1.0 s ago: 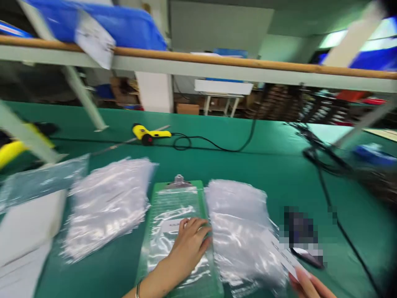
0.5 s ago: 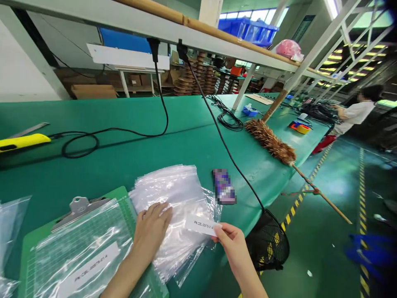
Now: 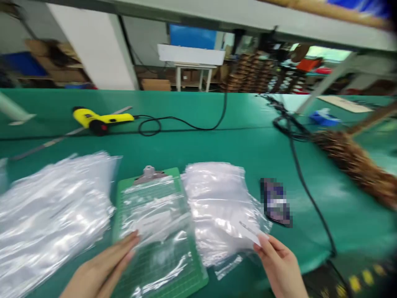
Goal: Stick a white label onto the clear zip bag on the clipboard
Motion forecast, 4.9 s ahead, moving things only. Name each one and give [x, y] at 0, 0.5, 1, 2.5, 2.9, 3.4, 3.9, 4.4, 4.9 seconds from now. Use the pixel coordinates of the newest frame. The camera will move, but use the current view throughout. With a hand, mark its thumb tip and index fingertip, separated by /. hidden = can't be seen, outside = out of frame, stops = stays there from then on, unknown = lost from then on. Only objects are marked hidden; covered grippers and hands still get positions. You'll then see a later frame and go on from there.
white printed label: [250, 233] [199, 239] [189, 264] [171, 223] [168, 217] [168, 217] [155, 223] [163, 173] [162, 162]
clear zip bag: [151, 217] [151, 217] [145, 246] [57, 228] [59, 216] stops
clear zip bag: [158, 242] [145, 250] [149, 275] [149, 275] [139, 235] [141, 233] [137, 230] [146, 229] [144, 228]
left hand: [127, 264]/[136, 243] [129, 271]/[137, 236] [130, 222]/[137, 225] [55, 199]/[55, 181] [126, 222]/[133, 190] [128, 221]/[131, 191] [124, 221]/[127, 187] [127, 222]/[134, 194] [127, 221]/[135, 193]
right hand: [257, 236]/[256, 234] [206, 235]/[205, 238] [190, 251]/[191, 253] [176, 225]/[183, 223] [172, 219]/[177, 219] [175, 216]/[180, 215] [162, 220]/[165, 221] [164, 179]/[168, 183] [167, 168]/[168, 170]

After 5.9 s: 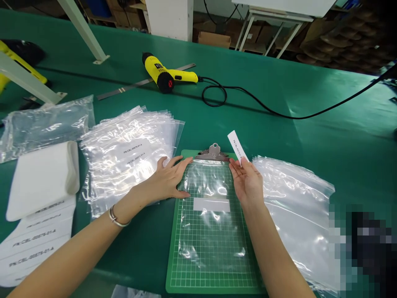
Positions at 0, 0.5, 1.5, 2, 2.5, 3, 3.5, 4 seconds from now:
white printed label: [238, 147] [237, 148] [233, 171] [220, 209] [218, 210] [217, 209] [213, 205] [212, 205]
right hand: [243, 156]/[241, 157] [242, 156]/[241, 158] [243, 177]/[243, 180] [230, 208]/[230, 211] [229, 208]/[227, 212] [228, 205]/[227, 214] [221, 202]/[222, 208] [222, 202]/[222, 209]

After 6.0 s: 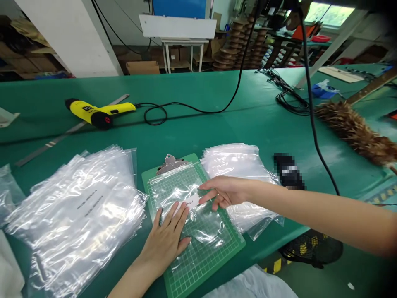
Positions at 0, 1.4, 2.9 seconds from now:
white printed label: [187, 204] [121, 215] [85, 227]
clear zip bag: [185, 212] [123, 225] [86, 235]
black smartphone: [289, 172] [291, 171] [184, 192]
left hand: [191, 235]/[191, 209] [99, 184]/[90, 183] [190, 219]/[166, 180]
right hand: [201, 188]/[199, 191] [283, 177]/[295, 174] [185, 203]/[180, 184]

